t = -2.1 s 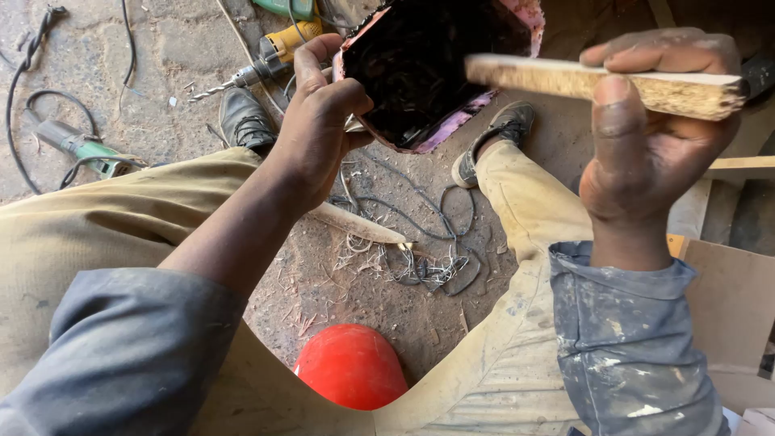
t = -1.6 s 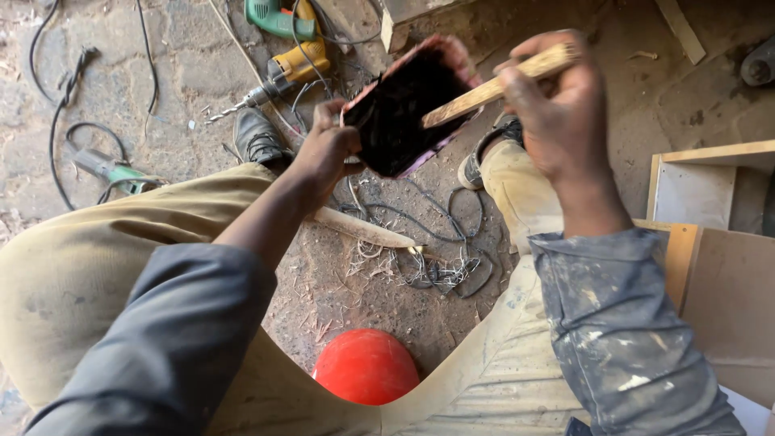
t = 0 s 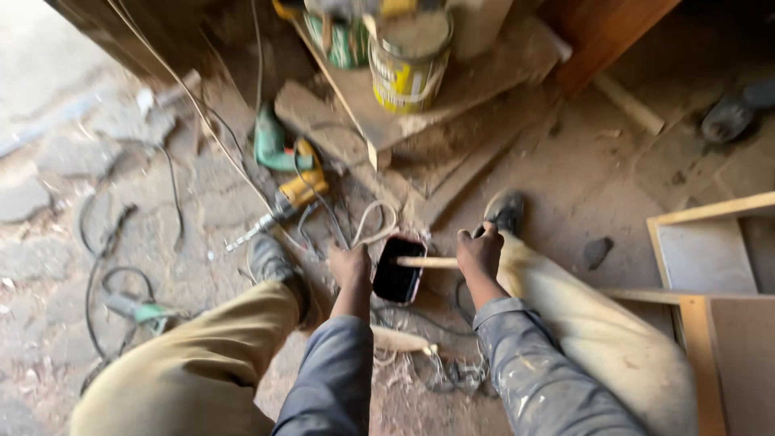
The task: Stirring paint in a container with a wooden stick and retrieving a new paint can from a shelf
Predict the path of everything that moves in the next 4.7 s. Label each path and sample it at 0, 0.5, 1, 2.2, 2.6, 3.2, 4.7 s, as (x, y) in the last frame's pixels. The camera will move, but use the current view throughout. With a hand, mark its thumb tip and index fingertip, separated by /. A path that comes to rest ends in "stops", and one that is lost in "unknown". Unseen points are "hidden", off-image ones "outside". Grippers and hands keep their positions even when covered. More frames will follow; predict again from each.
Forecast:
small white and blue paint can: hidden hidden hidden hidden hidden outside (456, 152)
round metal paint can lid: hidden hidden hidden hidden hidden outside (496, 145)
left hand: (363, 244)/(338, 240) (357, 107)/(313, 74) (301, 25)/(275, 10) outside outside (203, 28)/outside (436, 147)/(449, 138)
right hand: (466, 232)/(482, 225) outside outside unknown

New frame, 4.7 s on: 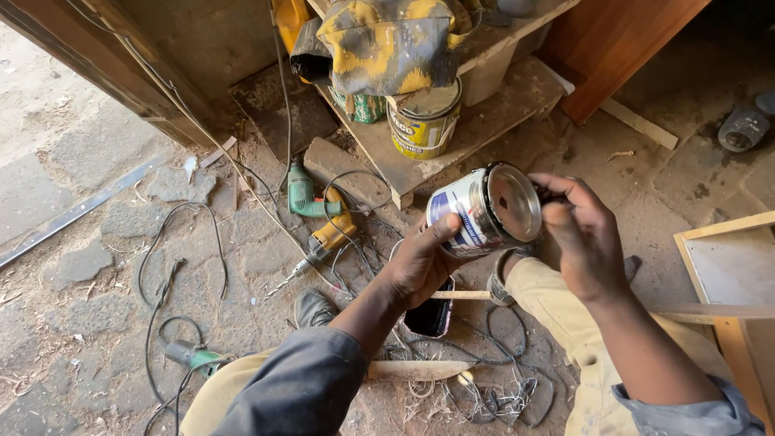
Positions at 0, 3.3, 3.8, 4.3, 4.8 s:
small white and blue paint can: (480, 212) (418, 314) (418, 313) (414, 310) (423, 310)
round metal paint can lid: (513, 203) hidden hidden (496, 197) (483, 259)
left hand: (463, 212)/(472, 198) (420, 288)/(413, 307) (421, 288)/(412, 302) (414, 285)/(410, 300) (430, 284)/(424, 297)

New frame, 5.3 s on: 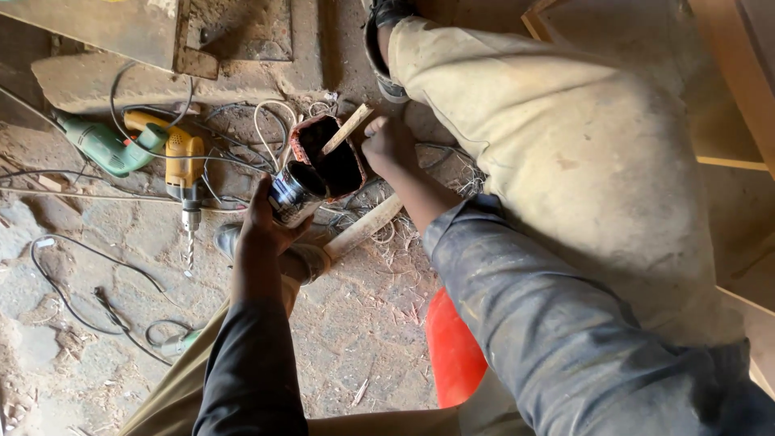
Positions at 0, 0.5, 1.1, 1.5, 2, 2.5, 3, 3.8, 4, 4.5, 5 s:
small white and blue paint can: (294, 191) (287, 189) (295, 199) (292, 196) (295, 202) (283, 190) (225, 219) (243, 209) (253, 208) (257, 210) outside
round metal paint can lid: (355, 133) (390, 164) (355, 174) (328, 182) (329, 164) (274, 146) (223, 285) (170, 279) (221, 217) (234, 218) outside
left hand: (270, 168)/(287, 185) (256, 173)/(281, 187) (270, 172)/(293, 193) (264, 168)/(292, 188) (269, 172)/(301, 191) (237, 178)/(288, 187) (173, 215)/(233, 207) (174, 208)/(244, 184) (188, 206)/(258, 185) (197, 200)/(250, 183) outside
right hand: (374, 139)/(365, 135) (373, 167)/(378, 164) (378, 159)/(384, 160) (342, 188)/(341, 187) (351, 168)/(350, 165) (307, 147)/(305, 137) (277, 291)/(259, 304) (232, 291)/(206, 304) (241, 273)/(230, 274) (238, 308)/(226, 254) outside

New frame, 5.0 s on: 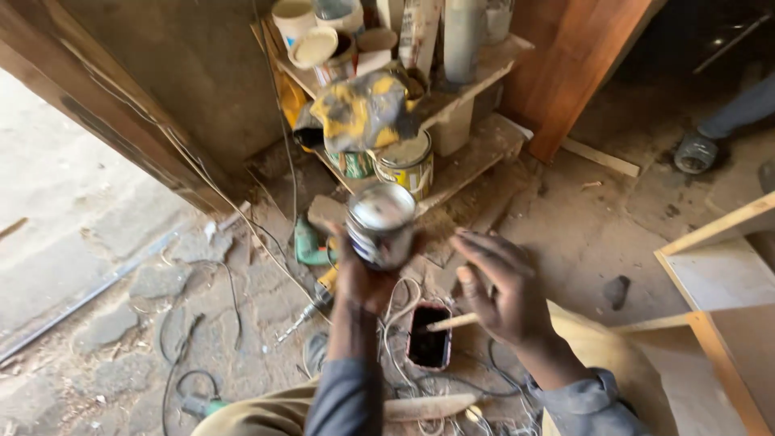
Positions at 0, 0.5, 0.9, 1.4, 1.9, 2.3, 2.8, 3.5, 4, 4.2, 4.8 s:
pink plastic container of black paint: (429, 337) (429, 337) (429, 337) (429, 337) (427, 338) (418, 326) (419, 284) (404, 235) (390, 235) stops
wooden stirring stick: (452, 322) (452, 322) (452, 322) (450, 324) (454, 330) (437, 320) (447, 262) (472, 208) (455, 213) (491, 200) (454, 211)
left hand: (324, 216)/(388, 199) outside (339, 54)/(299, 49) (405, 286)/(380, 304) (437, 372)/(426, 371) (426, 358)/(421, 356) (409, 323)/(400, 318) (355, 242)/(359, 242) (343, 254)/(346, 252) (345, 255)/(346, 252) (349, 258)/(349, 257)
right hand: (458, 271)/(452, 244) (447, 247)/(467, 211) (462, 216)/(482, 198) (462, 280)/(471, 271) (468, 316)/(470, 308) (448, 308)/(448, 306) (461, 274)/(460, 267) (485, 181)/(478, 190) (460, 187)/(454, 193) (478, 180)/(474, 185) (454, 189)/(451, 194)

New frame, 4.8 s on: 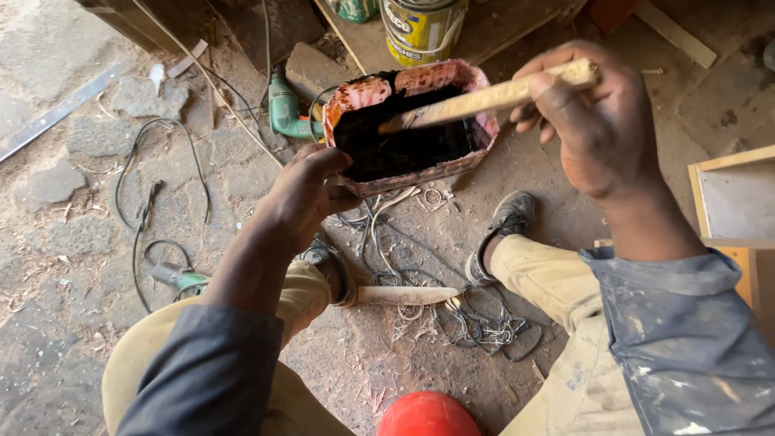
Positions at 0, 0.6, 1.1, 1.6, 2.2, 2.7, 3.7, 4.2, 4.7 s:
pink plastic container of black paint: (409, 128) (401, 129) (405, 133) (390, 131) (391, 132) (387, 133) stops
wooden stirring stick: (490, 99) (516, 98) (483, 106) (527, 97) (493, 99) (490, 121) (485, 112) (499, 114) (493, 96)
left hand: (345, 163)/(345, 159) (346, 172)/(344, 166) (354, 179)/(359, 170) (342, 178)/(335, 160) (344, 178)/(334, 155) (343, 178)/(333, 151) (344, 176)/(329, 145) (342, 175)/(326, 139) (343, 172)/(323, 137)
right hand: (540, 74)/(526, 82) (557, 74)/(538, 80) (533, 82)/(518, 85) (550, 85)/(535, 89) (521, 91)/(511, 92) (517, 103)/(503, 105) (512, 99)/(501, 100) (518, 103)/(506, 103) (519, 92)/(510, 88)

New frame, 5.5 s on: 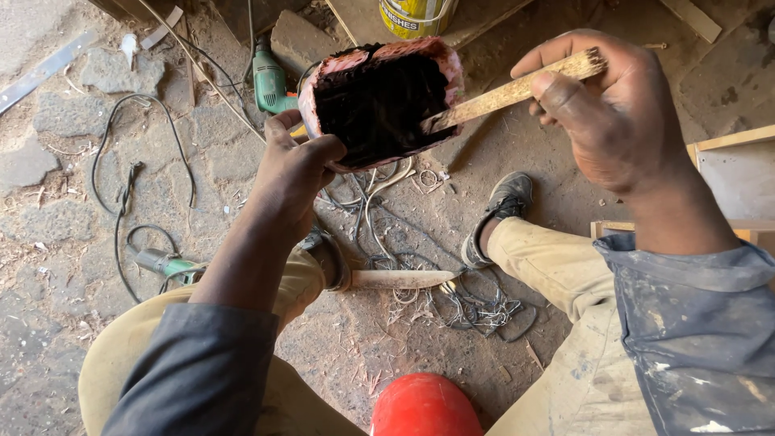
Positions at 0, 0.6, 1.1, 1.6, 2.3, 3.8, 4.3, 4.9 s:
pink plastic container of black paint: (381, 104) (382, 104) (390, 99) (395, 99) (395, 94) (391, 93) (389, 94) (395, 97)
wooden stirring stick: (513, 92) (508, 95) (484, 78) (538, 64) (486, 71) (488, 84) (551, 62) (493, 84)
left hand: (334, 152)/(314, 115) (334, 151)/(315, 116) (338, 151)/(323, 118) (337, 154)/(329, 121) (340, 156)/(334, 130) (338, 153)/(323, 120) stops
right hand: (536, 78)/(520, 73) (529, 82)/(514, 78) (527, 67)/(509, 62) (562, 50)/(549, 51) (528, 61)/(515, 57) (527, 70)/(511, 67) (575, 50)/(560, 53) (533, 69)/(517, 64)

